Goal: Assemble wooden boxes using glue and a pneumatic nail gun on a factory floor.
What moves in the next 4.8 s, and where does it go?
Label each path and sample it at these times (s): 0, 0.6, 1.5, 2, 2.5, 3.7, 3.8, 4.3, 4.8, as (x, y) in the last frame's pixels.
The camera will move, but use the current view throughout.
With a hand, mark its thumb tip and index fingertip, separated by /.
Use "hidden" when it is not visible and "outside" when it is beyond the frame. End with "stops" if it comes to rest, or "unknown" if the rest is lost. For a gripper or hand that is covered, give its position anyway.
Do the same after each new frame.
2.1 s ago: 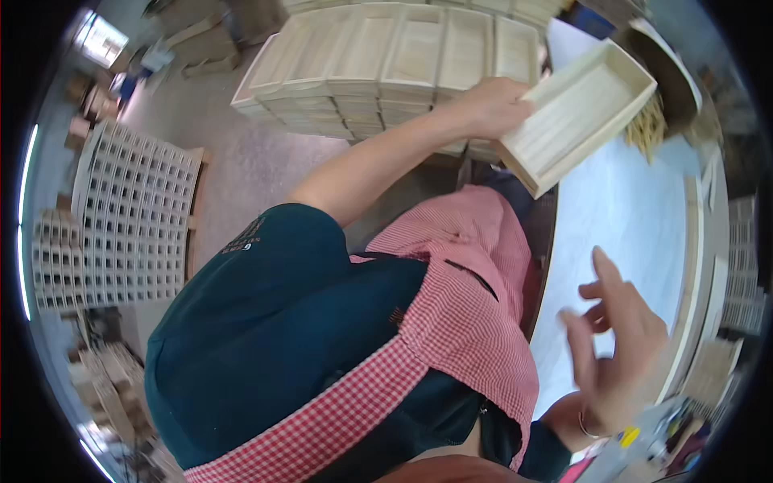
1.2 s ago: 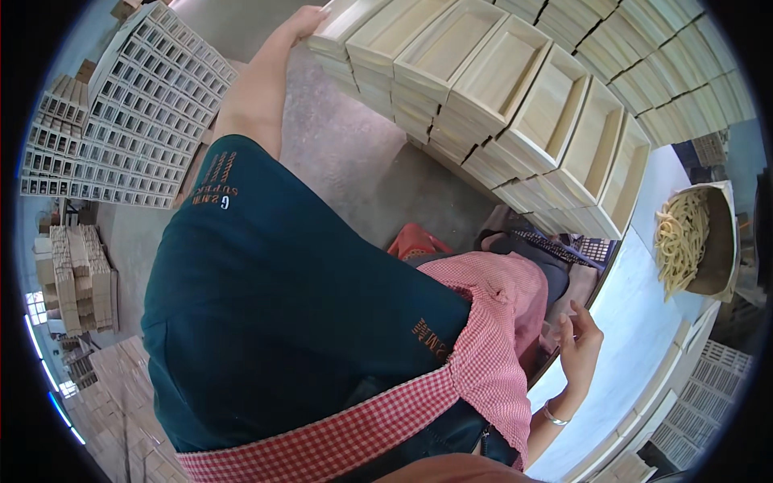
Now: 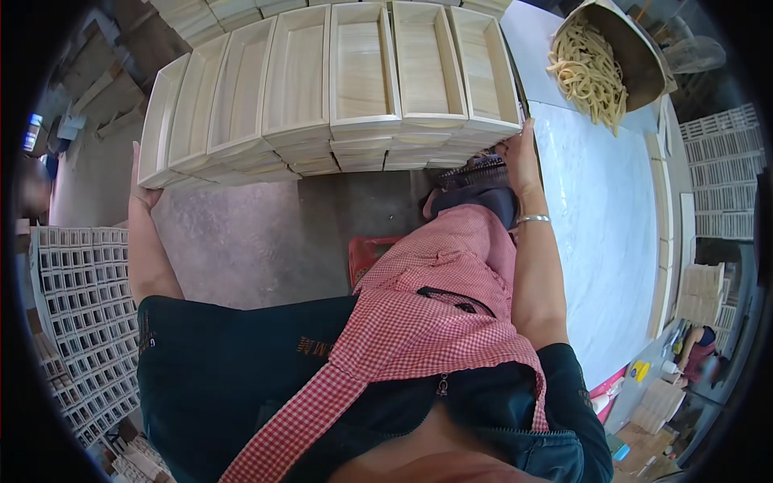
grooved wooden strip: hidden hidden (674, 262) (674, 262) (684, 254) (631, 281) (629, 280) (647, 278) (613, 290)
left hand: (138, 144)/(162, 140) (137, 148)/(161, 142) (356, 171)/(357, 174) (471, 190)/(477, 178) (561, 219)/(572, 212) (586, 163)/(610, 170) (589, 162)/(607, 167) (600, 158)/(612, 159) (572, 164)/(595, 165)
right hand: (534, 120)/(496, 117) (535, 124)/(497, 124) (620, 266)/(625, 262) (649, 280)/(664, 273) (654, 285)/(662, 283) (585, 347)/(598, 341) (587, 347)/(599, 341) (605, 345)/(617, 338) (578, 359)/(591, 353)

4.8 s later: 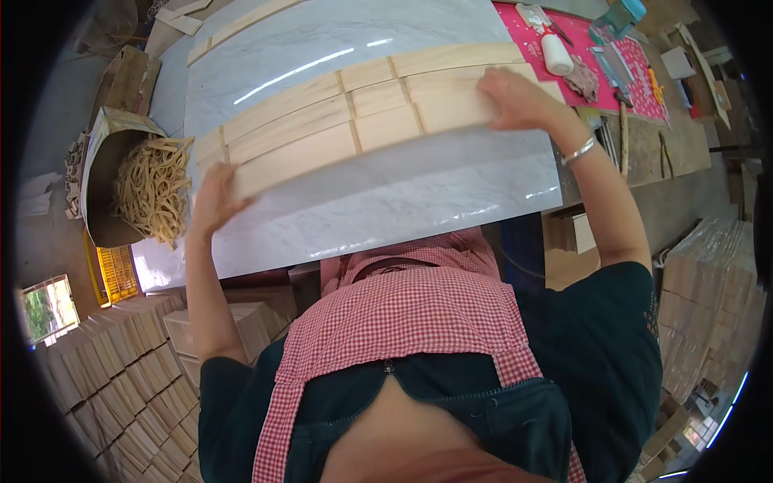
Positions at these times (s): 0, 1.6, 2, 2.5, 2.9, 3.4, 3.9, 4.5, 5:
grooved wooden strip: (368, 133) (392, 171) (376, 191) (398, 188) (400, 183) (408, 181) (403, 182) (398, 191) (398, 191)
pneumatic nail gun: (600, 135) (591, 131) (619, 155) (622, 151) (608, 150) stops
left hand: (246, 195)/(236, 162) (269, 227)/(242, 201) (294, 219)/(258, 192) (294, 227)/(257, 199) (223, 221)/(205, 220) (226, 218)/(213, 214) (214, 201)/(202, 198) (215, 161)/(202, 158) (220, 157)/(209, 161)
right hand: (494, 112)/(486, 90) (583, 150)/(597, 141) (636, 166)/(627, 163) (647, 155)/(651, 157) (567, 147)/(572, 130) (560, 147)/(567, 132) (563, 126)/(567, 113) (544, 82)/(549, 77) (546, 80)/(552, 81)

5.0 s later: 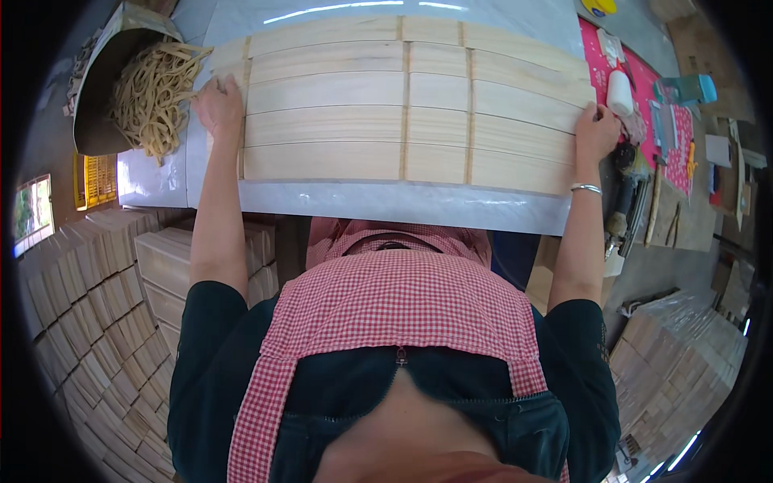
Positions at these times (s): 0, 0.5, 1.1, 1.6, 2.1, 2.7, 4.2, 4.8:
grooved wooden strip: (406, 29) (406, 29) (406, 29) (424, 32) stops
white glue bottle with red nozzle: (620, 92) (620, 92) (620, 92) (620, 92) (620, 92) (617, 92) (617, 113) (619, 147)
left hand: (228, 79)/(215, 80) (224, 65)/(208, 66) (228, 65)/(217, 64) (227, 64)/(218, 63) (398, 64)/(395, 26) (497, 113)/(499, 64) (496, 111)/(499, 61) unknown
right hand: (590, 104)/(596, 106) (588, 88)/(591, 85) (586, 87)/(591, 84) (588, 93)/(591, 91) (612, 194)/(626, 184) (606, 100)/(622, 100) (625, 112)/(624, 122) (627, 146)/(624, 152)

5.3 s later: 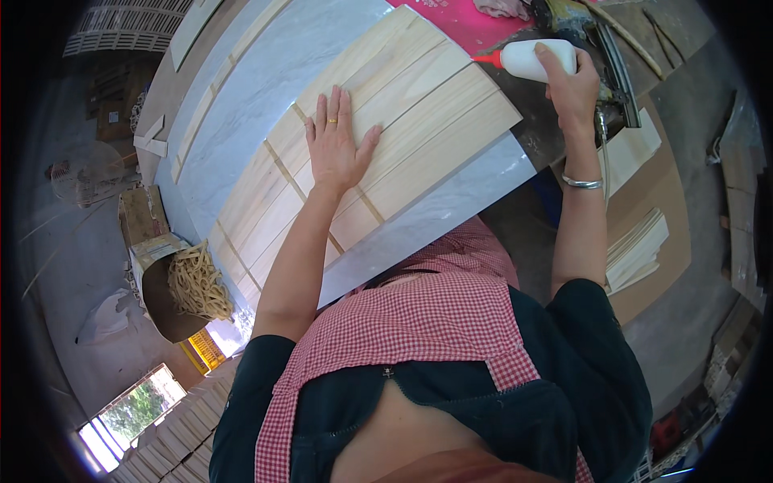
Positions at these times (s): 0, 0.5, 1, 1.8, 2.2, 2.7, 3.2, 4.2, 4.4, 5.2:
white glue bottle with red nozzle: (535, 59) (559, 86) (585, 119) (549, 82) (530, 56) (504, 29) (437, 80) (384, 138) (415, 172) (295, 130)
right hand: (540, 49)/(556, 53) (564, 73)/(577, 77) (594, 107)/(601, 107) (556, 71)/(567, 78) (534, 45)/(550, 54) (508, 21)/(530, 27) (452, 62)/(466, 61) (381, 120)/(413, 106) (418, 155)/(445, 139) (290, 117)/(319, 102)

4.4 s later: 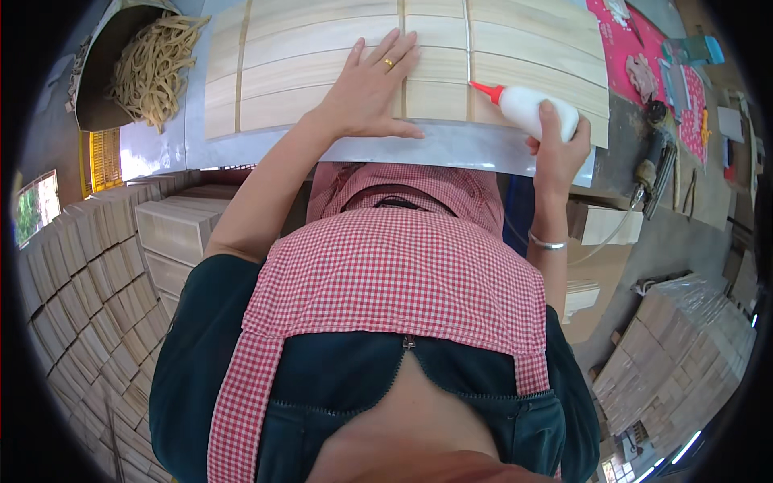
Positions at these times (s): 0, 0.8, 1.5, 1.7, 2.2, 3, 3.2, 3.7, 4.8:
white glue bottle with red nozzle: (534, 111) outside (475, 75) (475, 118) (463, 66) outside (285, 12) (280, 74) (631, 53)
left hand: (423, 101)/(414, 38) (415, 123)/(410, 49) (357, 119)/(339, 60) (357, 117)/(341, 58) (284, 38)/(276, 10) (243, 43)/(238, 22) (242, 50)/(232, 25) (246, 68)/(244, 42) (254, 89)/(244, 52)
right hand: (546, 103)/(557, 110) outside (483, 64)/(499, 70) (482, 108)/(503, 109) (473, 57)/(486, 54) outside (276, 6)/outside (273, 71)/(305, 51) (627, 53)/(645, 68)

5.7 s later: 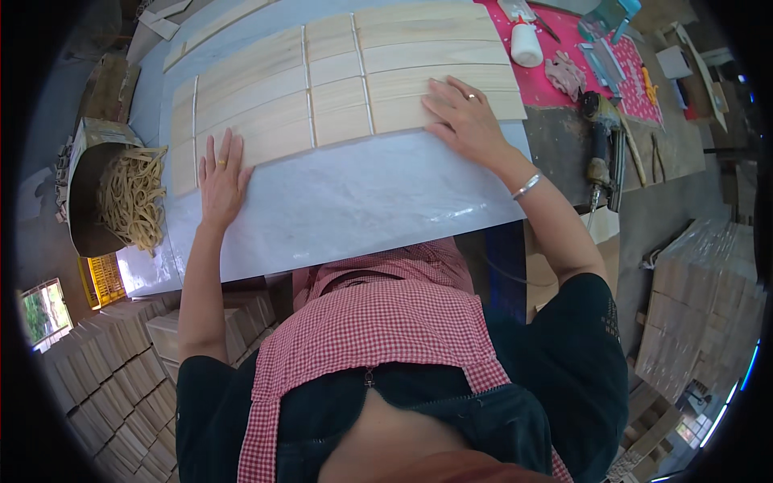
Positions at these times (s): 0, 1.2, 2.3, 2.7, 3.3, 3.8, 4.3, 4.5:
grooved wooden strip: (332, 127) (366, 124) (348, 172) (356, 176) (353, 180) (352, 187) (352, 192) (357, 197)
grooved wooden strip: (329, 98) (348, 74) stops
grooved wooden strip: (325, 72) (340, 51) stops
grooved wooden strip: (321, 50) (334, 30) stops
grooved wooden strip: (319, 30) (328, 15) stops
left hand: (251, 170)/(239, 139) (198, 208)/(203, 189) (273, 192)/(270, 175) (279, 181)/(279, 175) (305, 240)/(294, 203) (306, 242)/(277, 189) (317, 239)/(285, 189) (324, 239)/(291, 185)
right hand: (434, 127)/(429, 101) (484, 124)/(492, 114) (359, 219)/(364, 199) (355, 218)/(368, 208) (348, 223)/(347, 209) (315, 248)/(288, 249) (179, 193)/(174, 187) (168, 177)/(168, 167)

